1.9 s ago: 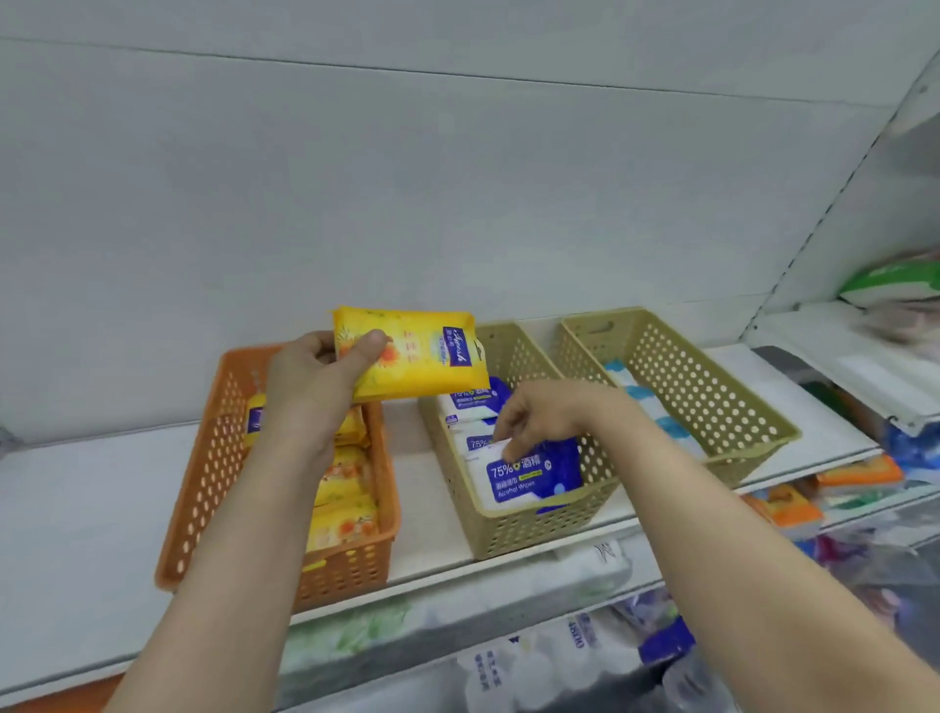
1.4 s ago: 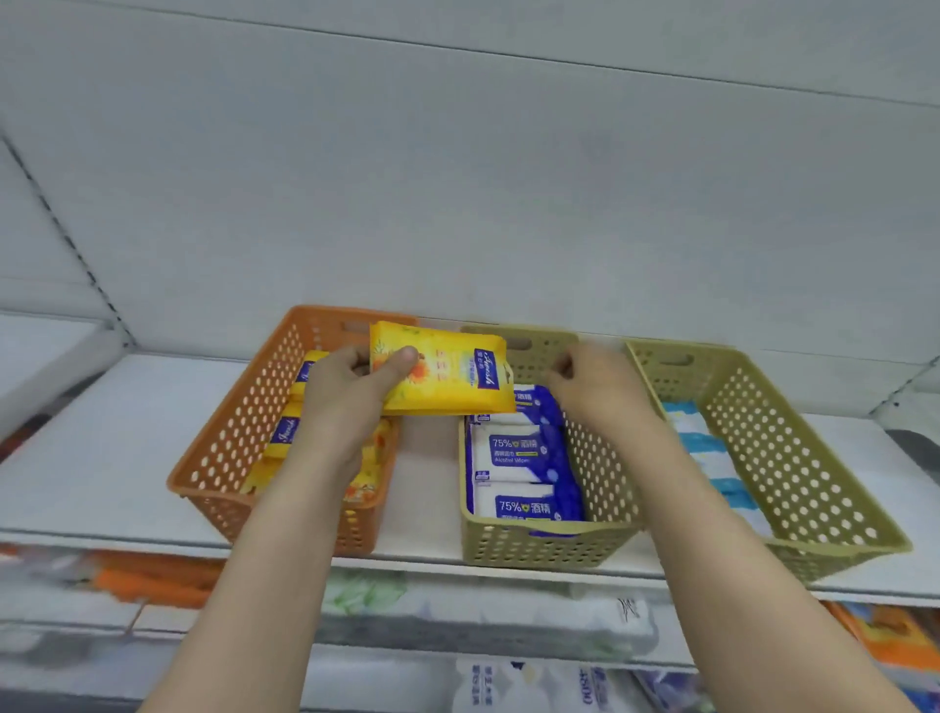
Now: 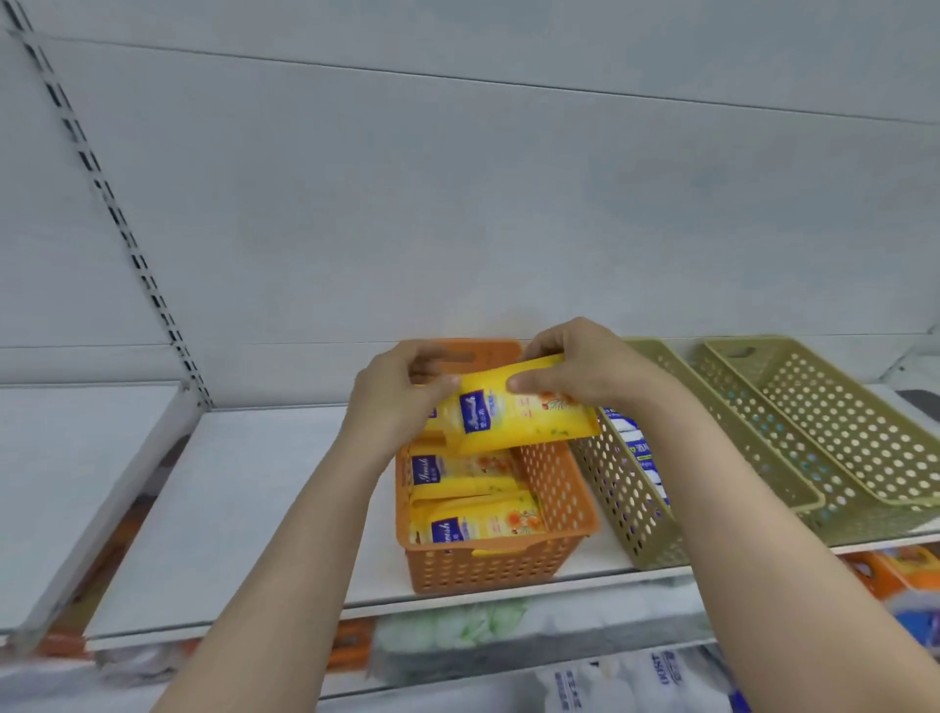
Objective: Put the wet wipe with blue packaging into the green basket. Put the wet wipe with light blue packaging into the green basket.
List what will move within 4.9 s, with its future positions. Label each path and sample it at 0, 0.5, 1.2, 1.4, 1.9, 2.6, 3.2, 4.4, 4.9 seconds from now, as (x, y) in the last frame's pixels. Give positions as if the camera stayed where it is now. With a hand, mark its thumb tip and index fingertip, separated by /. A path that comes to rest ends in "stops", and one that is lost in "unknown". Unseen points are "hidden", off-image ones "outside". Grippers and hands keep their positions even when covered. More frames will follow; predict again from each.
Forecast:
yellow wet wipe pack: (521, 407) (468, 455) (469, 463) (471, 461) stops
left hand: (455, 375)/(449, 350) (410, 406)/(394, 388) (409, 406)/(395, 389) (417, 412)/(393, 395) (144, 540)/(104, 489) outside outside outside outside
right hand: (507, 383)/(519, 372) (449, 433)/(463, 417) (443, 472)/(442, 428) (448, 460)/(445, 421) (309, 407)/(286, 370) outside outside outside outside

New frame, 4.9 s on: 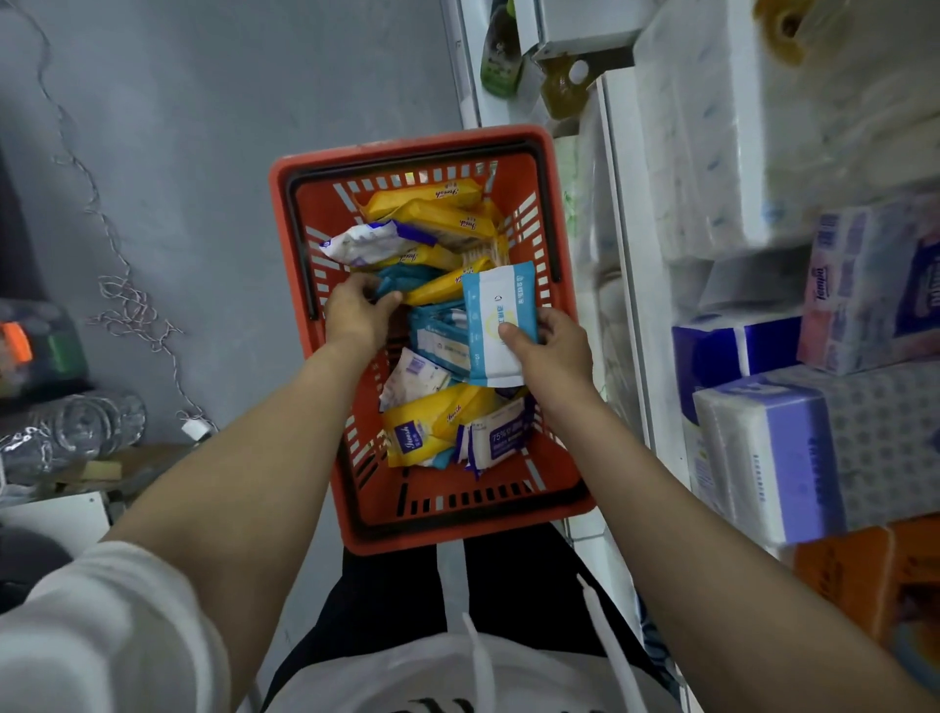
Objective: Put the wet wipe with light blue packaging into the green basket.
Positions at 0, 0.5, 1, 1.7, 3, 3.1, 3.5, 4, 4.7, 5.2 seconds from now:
light blue wet wipe pack: (501, 325) (511, 345) (542, 574) outside outside outside outside outside stops
light blue wet wipe pack: (402, 281) (459, 333) (484, 579) outside outside outside outside outside outside outside
left hand: (397, 292)/(383, 284) (456, 380)/(449, 385) (520, 559)/(503, 440) outside outside outside outside outside outside outside
right hand: (503, 321)/(515, 308) (501, 342)/(506, 335) (508, 586)/(550, 547) outside outside outside outside outside outside outside

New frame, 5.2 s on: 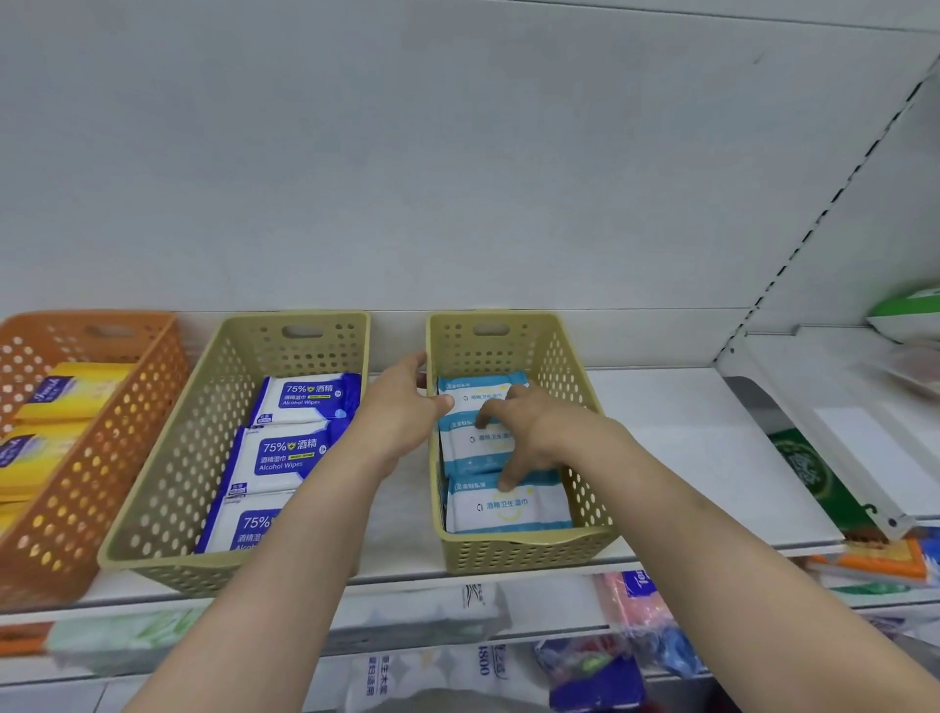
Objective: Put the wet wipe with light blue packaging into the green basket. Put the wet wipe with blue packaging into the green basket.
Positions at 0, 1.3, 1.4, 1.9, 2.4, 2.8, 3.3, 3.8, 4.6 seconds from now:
left hand: (451, 390)/(435, 349) outside outside outside outside outside outside outside outside
right hand: (498, 486)/(477, 418) outside outside outside outside outside outside outside outside

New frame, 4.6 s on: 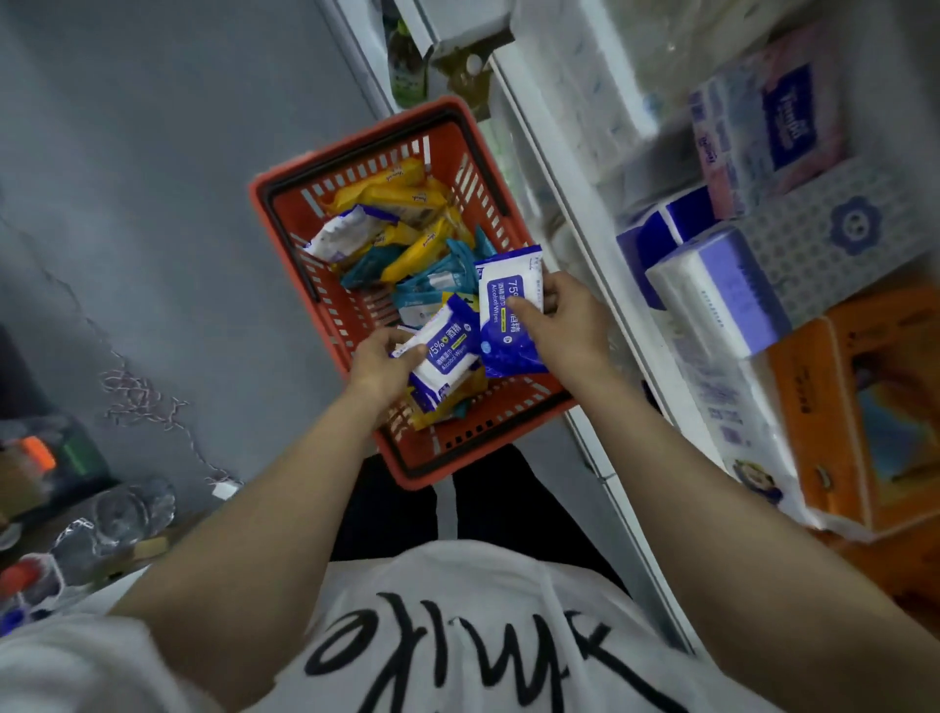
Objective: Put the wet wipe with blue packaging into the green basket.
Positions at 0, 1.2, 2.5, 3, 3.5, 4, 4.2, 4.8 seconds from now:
blue alcohol wipe pack: (511, 312) hidden outside outside outside outside hidden hidden
blue alcohol wipe pack: (442, 350) outside outside outside outside outside outside outside
blue alcohol wipe pack: (439, 362) outside outside outside outside outside outside outside
left hand: (424, 349)/(412, 344) outside outside outside outside outside outside outside
right hand: (510, 296)/(524, 291) outside outside outside outside outside outside outside

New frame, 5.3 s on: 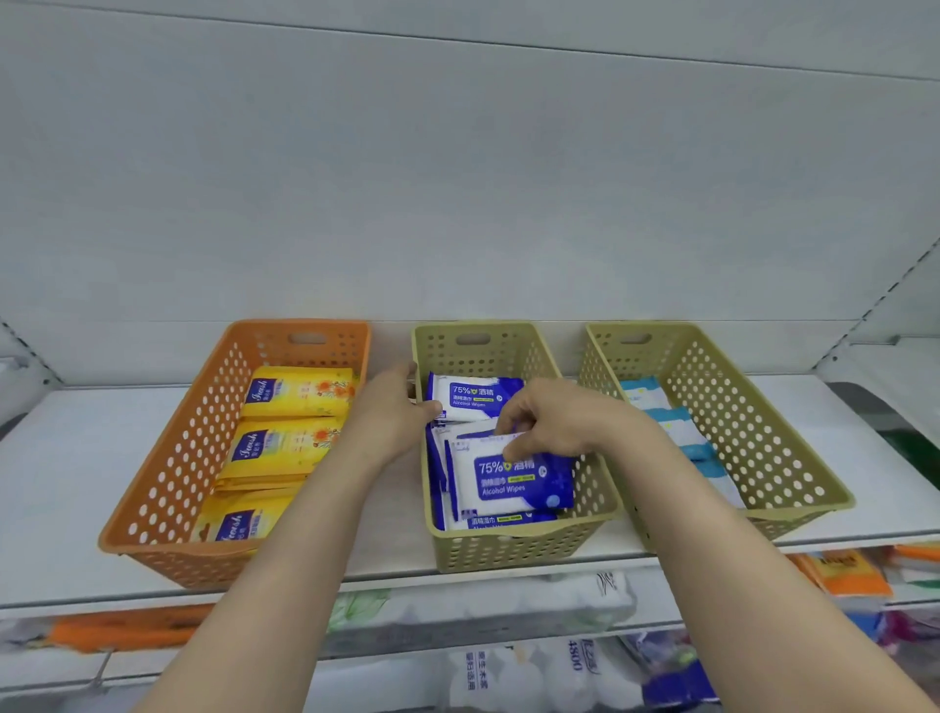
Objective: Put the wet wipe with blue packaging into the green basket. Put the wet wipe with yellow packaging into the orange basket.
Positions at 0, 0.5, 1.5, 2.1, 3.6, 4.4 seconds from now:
blue alcohol wipe pack: (511, 473) (496, 500) stops
left hand: (436, 401)/(424, 366) (436, 398)/(434, 367) (350, 395)/(330, 347) outside outside outside
right hand: (503, 455)/(496, 438) (468, 469)/(447, 431) (417, 365)/(412, 333) outside outside outside

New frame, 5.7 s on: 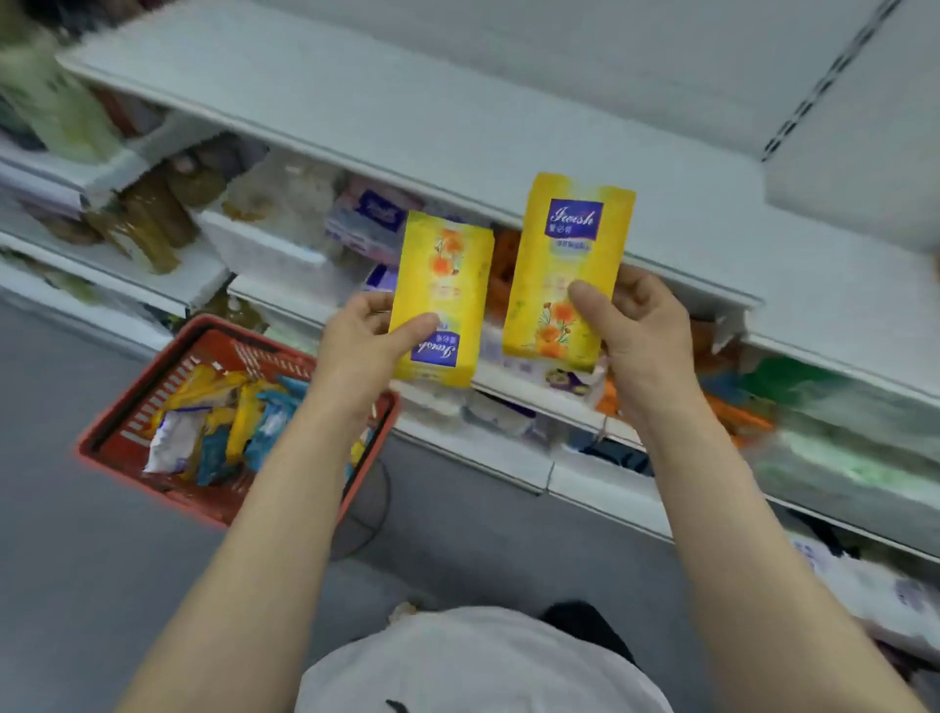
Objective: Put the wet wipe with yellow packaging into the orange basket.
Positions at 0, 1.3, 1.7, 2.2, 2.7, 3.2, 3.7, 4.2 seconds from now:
yellow wet wipe pack: (568, 271) outside outside stops
yellow wet wipe pack: (439, 300) outside outside outside outside outside outside outside
left hand: (434, 322)/(410, 305) outside outside outside outside outside outside outside
right hand: (570, 289)/(592, 276) outside outside outside outside outside outside outside

